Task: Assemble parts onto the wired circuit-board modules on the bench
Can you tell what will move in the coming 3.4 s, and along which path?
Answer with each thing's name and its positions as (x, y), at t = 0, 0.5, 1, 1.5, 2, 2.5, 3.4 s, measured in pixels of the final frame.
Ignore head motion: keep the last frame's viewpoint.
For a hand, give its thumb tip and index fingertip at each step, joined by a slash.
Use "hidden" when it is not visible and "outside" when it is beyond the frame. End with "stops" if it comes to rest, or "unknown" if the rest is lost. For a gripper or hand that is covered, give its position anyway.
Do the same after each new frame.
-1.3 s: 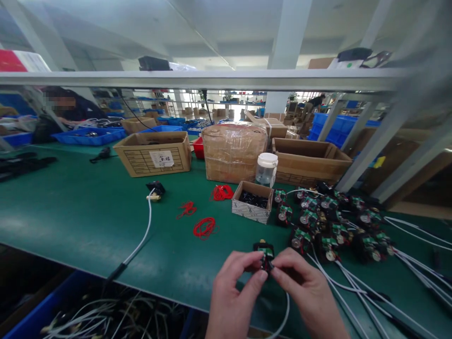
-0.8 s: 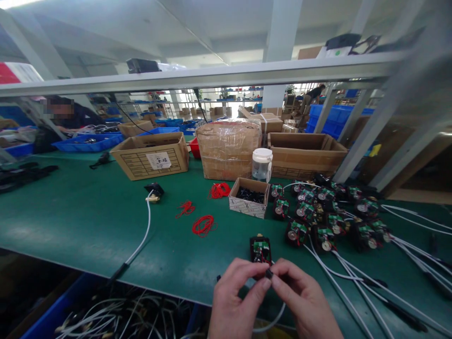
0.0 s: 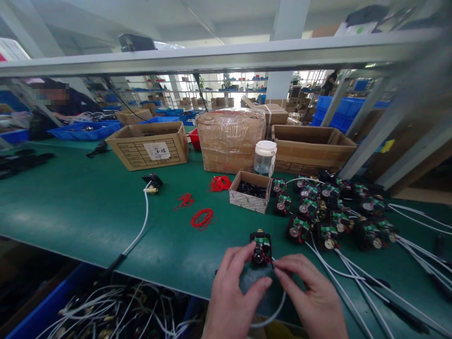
black circuit-board module with white cable: (261, 250) (259, 249) (259, 248) (259, 247) (261, 251) (262, 237) (417, 261)
small black plastic part: (273, 263) (266, 251) (266, 249) (265, 248) hidden hidden hidden
left hand: (261, 277)/(256, 245) (259, 261)/(263, 233) (259, 260)/(263, 233) (256, 257)/(261, 233) (255, 260)/(261, 232) (271, 253)/(252, 221) (413, 280)/(422, 253)
right hand: (278, 271)/(273, 269) (269, 254)/(265, 256) (267, 250)/(269, 254) (269, 250)/(269, 254) (276, 262)/(275, 259) (303, 311)/(288, 302) outside

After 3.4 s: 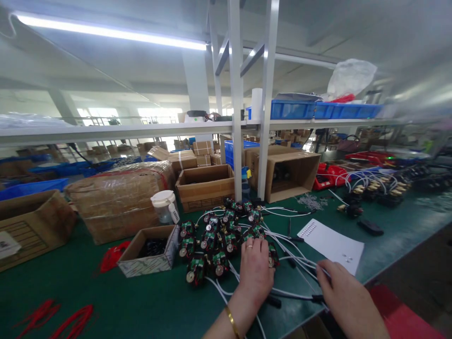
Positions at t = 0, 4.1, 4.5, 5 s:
black circuit-board module with white cable: (266, 254) (197, 280) stops
black circuit-board module with white cable: hidden outside (121, 326) (125, 333)
left hand: (271, 269)/(269, 246) outside outside/(124, 304) outside/(120, 309)

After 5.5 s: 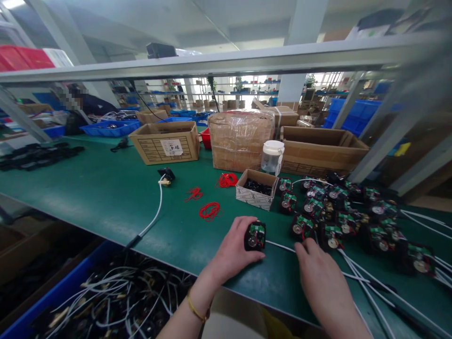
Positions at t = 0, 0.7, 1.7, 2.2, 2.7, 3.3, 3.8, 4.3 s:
thin red wire: hidden hidden hidden (210, 207) (237, 237) (212, 200) (218, 207) (225, 216)
left hand: (260, 255)/(258, 221) (266, 256)/(258, 219) (211, 210)/(207, 210) (208, 198)/(209, 202) (230, 204)/(225, 208) (208, 197)/(207, 198) unknown
right hand: (311, 260)/(298, 254) (309, 248)/(312, 234) unknown

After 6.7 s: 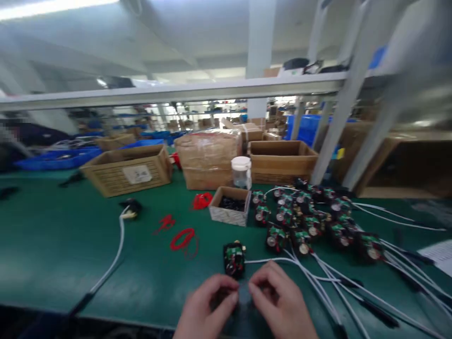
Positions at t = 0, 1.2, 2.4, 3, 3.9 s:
thin red wire: (244, 285) (231, 276) (229, 258) (229, 254) (229, 249)
right hand: (250, 287)/(248, 294) (235, 277)/(238, 286) (237, 259)/(239, 266) (237, 253)/(239, 260) (239, 250)/(238, 255)

